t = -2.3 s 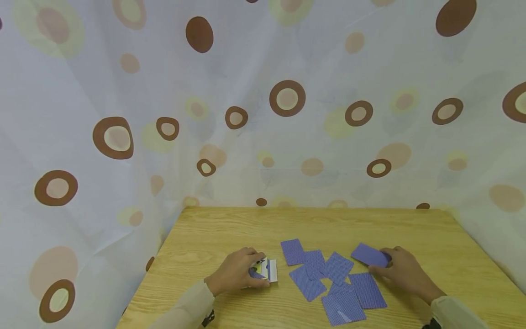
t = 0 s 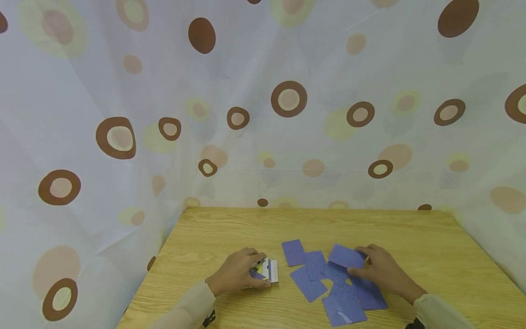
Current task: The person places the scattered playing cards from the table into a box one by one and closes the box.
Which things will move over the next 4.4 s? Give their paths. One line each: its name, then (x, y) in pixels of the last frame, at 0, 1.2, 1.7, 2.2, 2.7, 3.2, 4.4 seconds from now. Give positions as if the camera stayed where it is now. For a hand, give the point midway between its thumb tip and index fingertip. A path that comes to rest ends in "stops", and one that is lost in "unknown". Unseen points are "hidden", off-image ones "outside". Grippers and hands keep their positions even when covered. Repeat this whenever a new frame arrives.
blue-backed playing card: (347, 258) (331, 257) (326, 258) (320, 258) (314, 258) (308, 259) (295, 261)
right hand: (352, 257) (337, 257) (333, 257) (327, 257) (322, 257) (316, 257) (303, 258)

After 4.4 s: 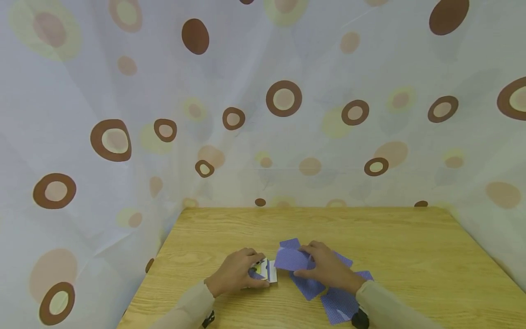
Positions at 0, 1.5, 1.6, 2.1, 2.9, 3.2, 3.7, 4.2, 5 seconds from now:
blue-backed playing card: (293, 260) (282, 270) (282, 270) (277, 268) (272, 267) hidden hidden hidden hidden
blue-backed playing card: (365, 276) (365, 276) (365, 276) (365, 276) (365, 276) (365, 276) (365, 276) (365, 276) (367, 294)
right hand: (300, 257) (289, 266) (289, 266) (282, 264) (275, 265) (277, 267) (294, 260) (319, 261) (350, 272)

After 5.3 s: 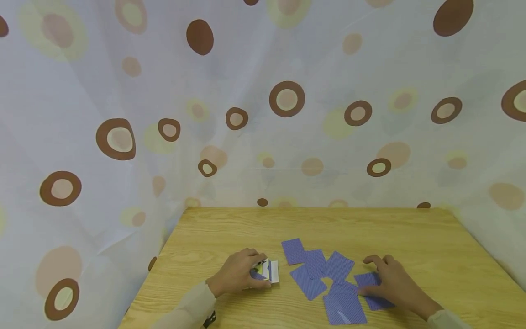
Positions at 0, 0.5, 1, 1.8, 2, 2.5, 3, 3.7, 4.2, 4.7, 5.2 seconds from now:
blue-backed playing card: (373, 291) (372, 284) (371, 280) (367, 279) (368, 279) (367, 273) (365, 275) (362, 268) (354, 267) (347, 266) (343, 266)
right hand: (362, 273) (370, 274) (376, 277) (372, 274) (370, 276) (371, 270) (369, 271) (365, 265) (359, 265) (352, 265) (348, 264)

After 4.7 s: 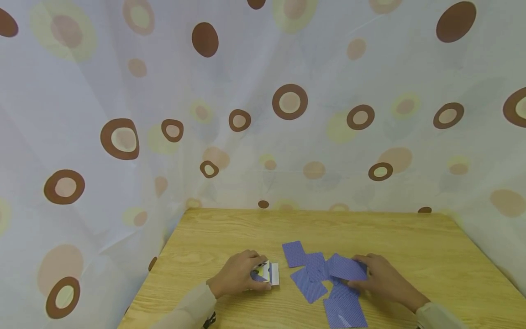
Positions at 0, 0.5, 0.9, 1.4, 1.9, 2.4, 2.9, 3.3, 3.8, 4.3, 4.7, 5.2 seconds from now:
blue-backed playing card: (348, 269) (344, 268) (341, 267) (336, 266) (331, 268) (323, 266) (316, 266) (312, 267) (309, 268) (305, 268) (300, 268) (295, 268)
right hand: (353, 268) (348, 267) (345, 266) (341, 266) (335, 265) (327, 264) (322, 264) (318, 264) (314, 265) (310, 266) (306, 266) (301, 266)

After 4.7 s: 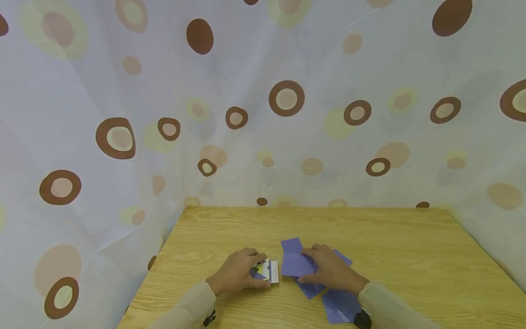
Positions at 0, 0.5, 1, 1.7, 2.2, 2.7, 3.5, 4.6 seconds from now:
blue-backed playing card: (298, 265) (293, 265) (290, 264) (284, 270) (283, 270) (282, 270) (277, 270) (274, 270)
right hand: (304, 262) (300, 262) (296, 261) (290, 267) (287, 267) (284, 267) (276, 266) (275, 268)

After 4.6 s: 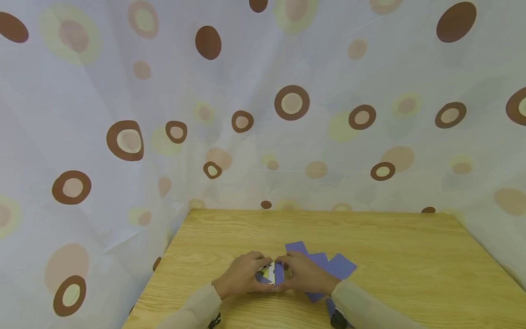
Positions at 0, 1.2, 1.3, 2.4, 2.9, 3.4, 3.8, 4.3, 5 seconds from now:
right hand: (280, 271) (284, 275) (284, 276) (314, 260) (332, 262) (339, 263) (342, 261) (348, 266) (351, 263)

